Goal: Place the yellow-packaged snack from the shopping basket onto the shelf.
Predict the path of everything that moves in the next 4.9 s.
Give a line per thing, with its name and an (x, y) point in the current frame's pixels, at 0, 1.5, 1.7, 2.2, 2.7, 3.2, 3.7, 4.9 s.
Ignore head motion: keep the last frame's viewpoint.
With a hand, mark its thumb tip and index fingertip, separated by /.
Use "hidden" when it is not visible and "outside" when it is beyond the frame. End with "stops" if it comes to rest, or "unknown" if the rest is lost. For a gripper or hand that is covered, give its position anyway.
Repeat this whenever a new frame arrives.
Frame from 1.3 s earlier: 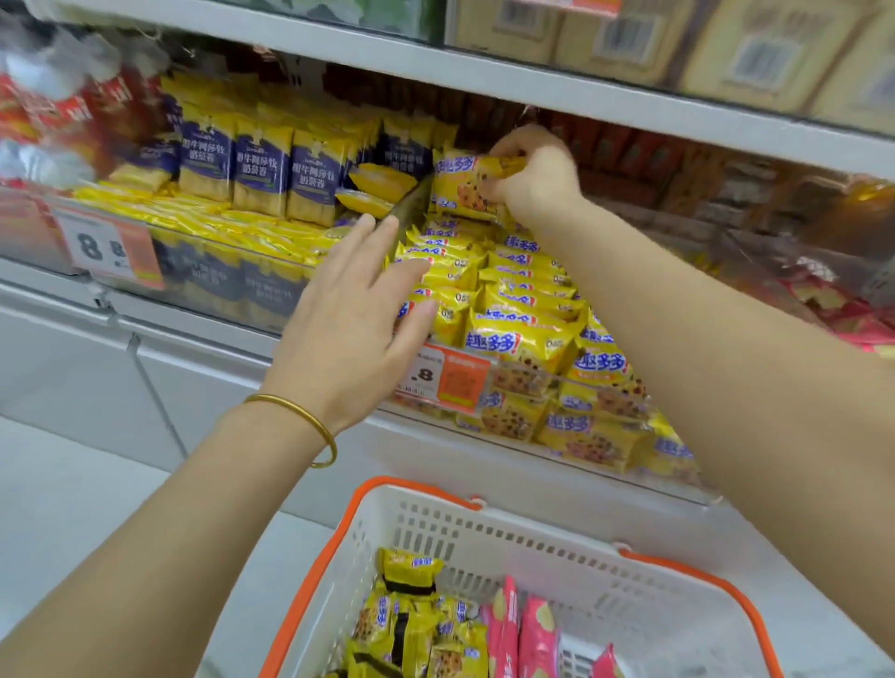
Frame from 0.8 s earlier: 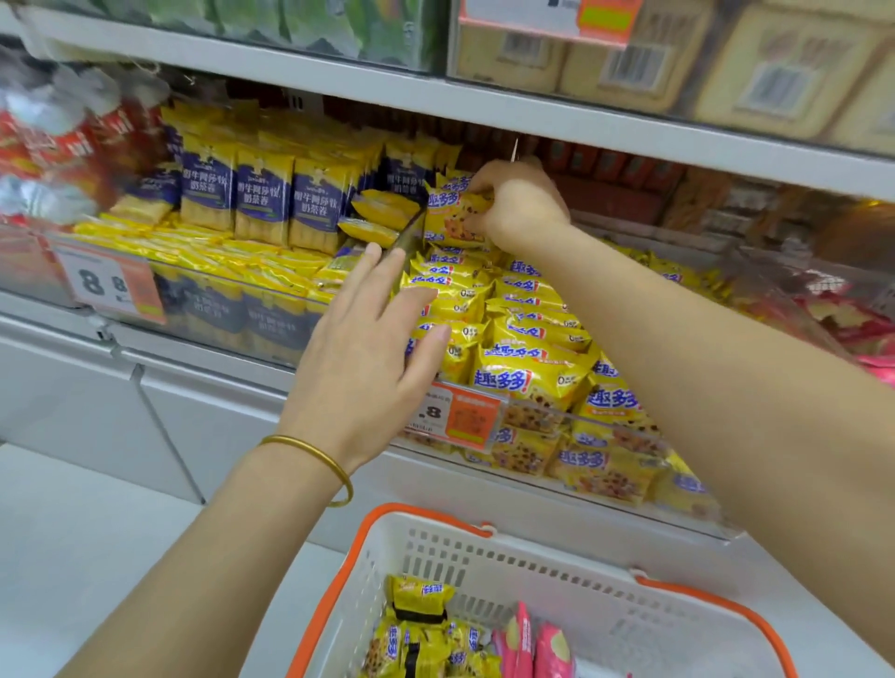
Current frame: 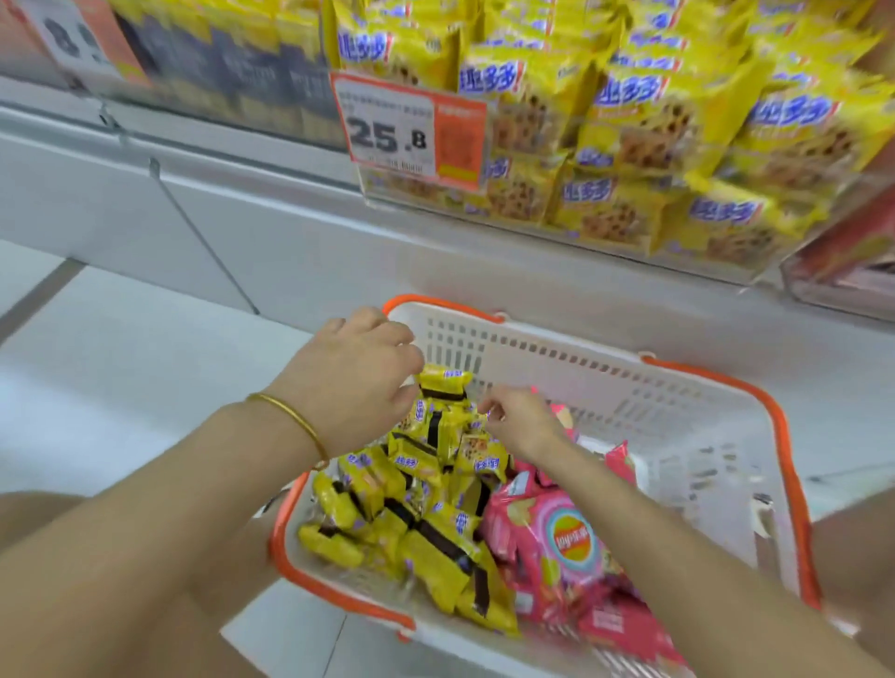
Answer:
yellow cookie packet: hidden (485, 332) (509, 243) outside outside outside stops
left hand: (421, 381)/(409, 379) (503, 327)/(503, 270) (487, 223)/(490, 208) outside outside (439, 34)/(426, 57) (444, 285)/(423, 257) (445, 380)/(461, 318)
right hand: (497, 417)/(479, 411) (520, 331)/(517, 301) (554, 246)/(561, 212) outside outside outside (489, 294)/(471, 289) (471, 336)/(471, 341)

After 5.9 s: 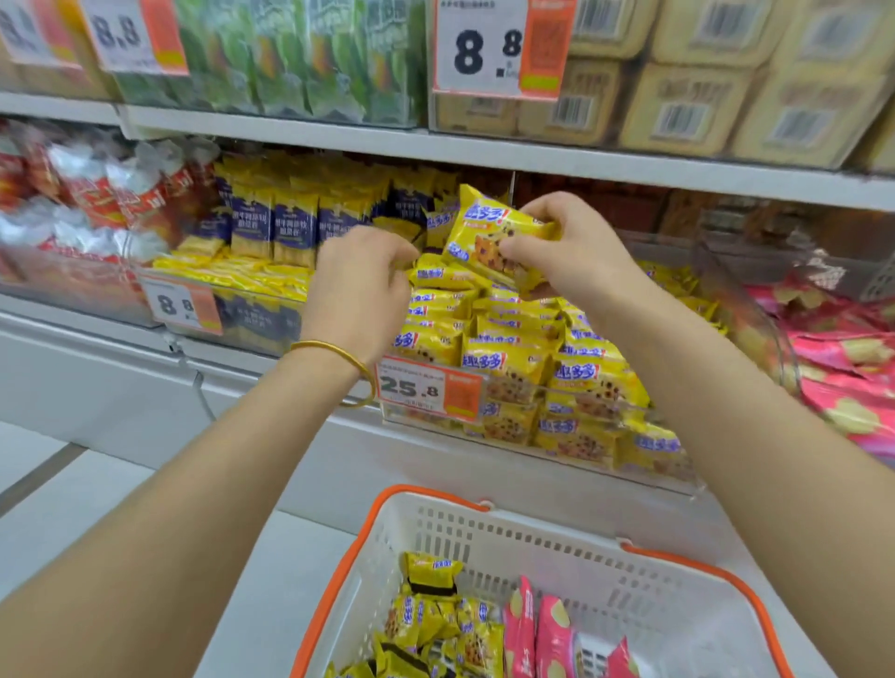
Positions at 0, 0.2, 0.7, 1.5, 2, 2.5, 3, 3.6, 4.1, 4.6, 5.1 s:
yellow cookie packet: (445, 274) (448, 270) (444, 247) hidden hidden hidden hidden hidden hidden hidden hidden
yellow cookie packet: (496, 240) (514, 242) (507, 246) (449, 244) stops
yellow cookie packet: (431, 575) (431, 575) (431, 575) (431, 575) (431, 575) (431, 575) (425, 577) (467, 499) (516, 292) (442, 253) (435, 283)
left hand: (390, 259)/(412, 240) (418, 266)/(444, 229) (440, 217)/(439, 220) (442, 241)/(421, 201) (447, 297)/(442, 270) (424, 522)/(425, 491) (405, 532)/(403, 499) (470, 507)/(456, 474) (470, 304)/(457, 291) (450, 300)/(436, 275) (464, 362)/(459, 349)
right hand: (496, 241)/(511, 219) (517, 242)/(526, 220) (511, 246)/(523, 219) (453, 248)/(486, 229) (492, 268)/(511, 246) (478, 591)/(459, 573) (456, 614)/(443, 604) (498, 471)/(473, 499) (519, 308)/(543, 270) (448, 255)/(452, 224) (521, 268)/(522, 250)

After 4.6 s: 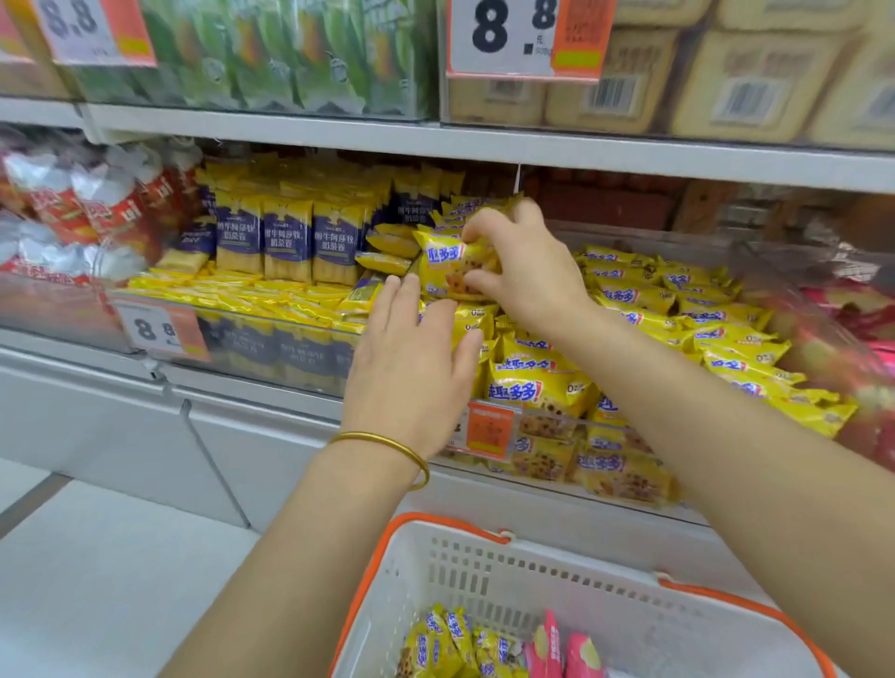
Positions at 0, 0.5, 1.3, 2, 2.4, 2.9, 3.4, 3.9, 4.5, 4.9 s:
yellow cookie packet: (456, 264) (457, 305) (464, 262) (448, 267) (448, 267) (448, 267) (448, 267) hidden hidden hidden
yellow cookie packet: hidden hidden hidden hidden hidden (490, 665) (521, 611) (454, 268) (456, 272) (442, 280)
left hand: (471, 321)/(451, 291) (496, 402)/(486, 383) (478, 339)/(450, 314) (528, 411)/(513, 399) (475, 676)/(438, 665) (491, 616)/(487, 576) (518, 584)/(509, 555) (438, 331)/(426, 297) (454, 333)/(435, 296) (509, 548)/(490, 529)
right hand: (463, 267)/(466, 231) (562, 286)/(563, 264) (479, 245)/(496, 224) (547, 320)/(572, 294) (536, 646)/(519, 639) (528, 662)/(506, 640) (542, 611)/(531, 571) (452, 281)/(459, 231) (467, 281)/(472, 219) (519, 524)/(499, 515)

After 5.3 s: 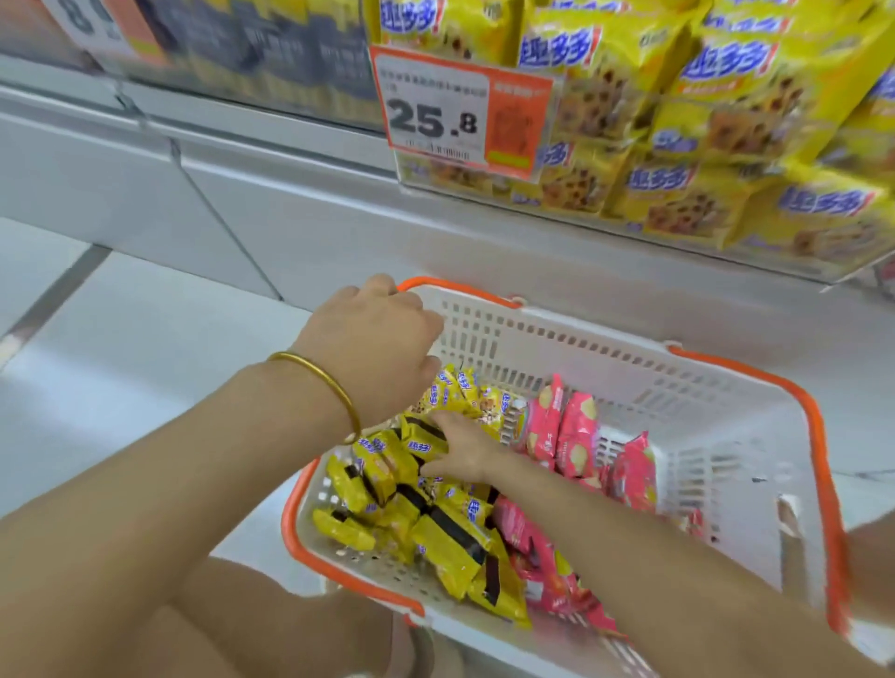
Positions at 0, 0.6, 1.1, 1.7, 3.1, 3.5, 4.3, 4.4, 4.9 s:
yellow cookie packet: (424, 436) (506, 377) outside outside hidden outside hidden hidden hidden
yellow cookie packet: hidden hidden hidden hidden (431, 414) (494, 343) outside outside outside
left hand: (446, 341)/(439, 316) (502, 342)/(492, 307) outside outside (409, 323)/(411, 297) (493, 316)/(493, 289) outside outside (446, 204)/(460, 163)
right hand: (419, 470)/(430, 413) (515, 386)/(476, 370) outside outside (439, 412)/(437, 396) (500, 346)/(506, 295) outside outside (548, 200)/(528, 158)

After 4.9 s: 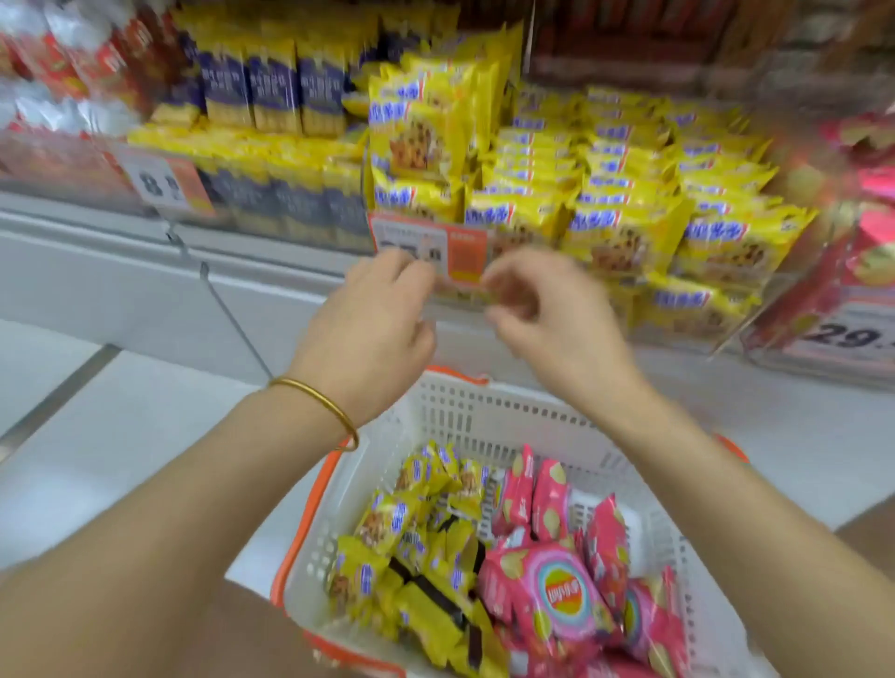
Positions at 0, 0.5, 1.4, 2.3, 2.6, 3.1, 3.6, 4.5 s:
yellow cookie packet: (386, 521) (384, 526) (624, 298) (538, 65) (548, 62) (566, 64) stops
yellow cookie packet: hidden hidden (417, 522) (417, 522) (417, 522) (417, 522) (393, 516) (606, 288)
left hand: (421, 315)/(431, 287) (402, 411)/(405, 394) (613, 269)/(594, 280) (520, 152)/(501, 148) (518, 149)/(500, 147) (482, 340)/(469, 342) (434, 416)/(432, 392) (579, 274)/(572, 247)
right hand: (493, 310)/(476, 283) (390, 534)/(399, 525) (609, 318)/(631, 271) (554, 67)/(551, 32) (576, 73)/(575, 13) (545, 362)/(515, 350) (384, 537)/(401, 483) (605, 301)/(613, 261)

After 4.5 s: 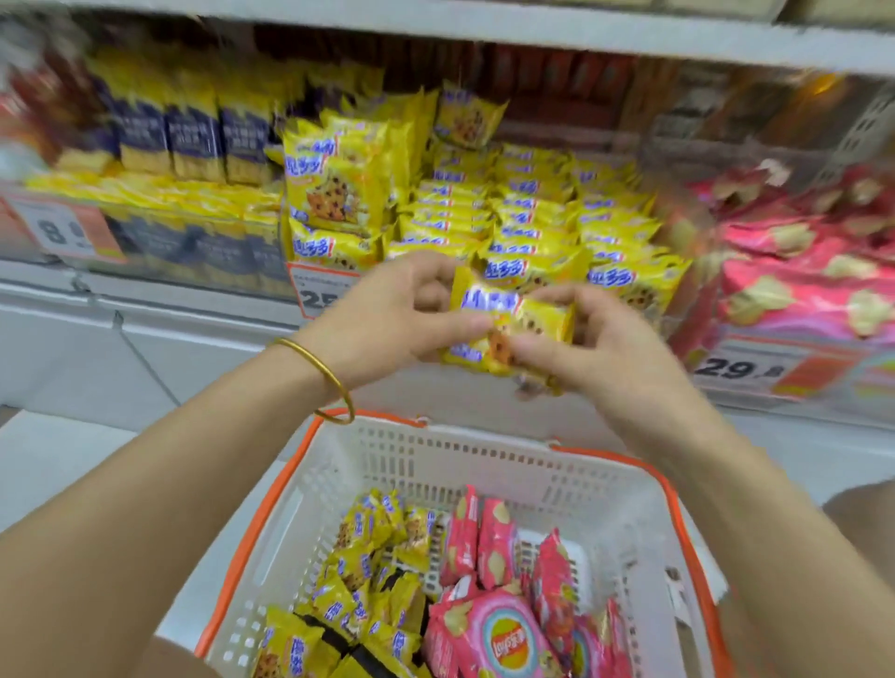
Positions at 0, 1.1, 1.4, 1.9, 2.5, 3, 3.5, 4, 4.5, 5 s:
yellow cookie packet: (506, 330) (459, 122) (463, 120) (463, 120) (463, 120) (463, 120) (463, 120) hidden hidden hidden
yellow cookie packet: hidden hidden hidden hidden (382, 534) (392, 446) (470, 206) (450, 114) (449, 119) (449, 153)
left hand: (489, 314)/(484, 288) (415, 205)/(407, 190) (405, 214)/(405, 197) (339, 468)/(329, 464) (324, 451)/(323, 441) (389, 438)/(409, 382) (452, 215)/(429, 142) (435, 219)/(423, 199) (433, 227)/(422, 216) (383, 424)/(375, 419)
right hand: (508, 342)/(518, 302) (459, 131)/(473, 89) (489, 151)/(476, 108) (418, 523)/(403, 508) (393, 540)/(382, 525) (452, 443)/(413, 442) (481, 237)/(485, 176) (472, 112)/(470, 83) (491, 149)/(472, 87) (435, 463)/(406, 454)

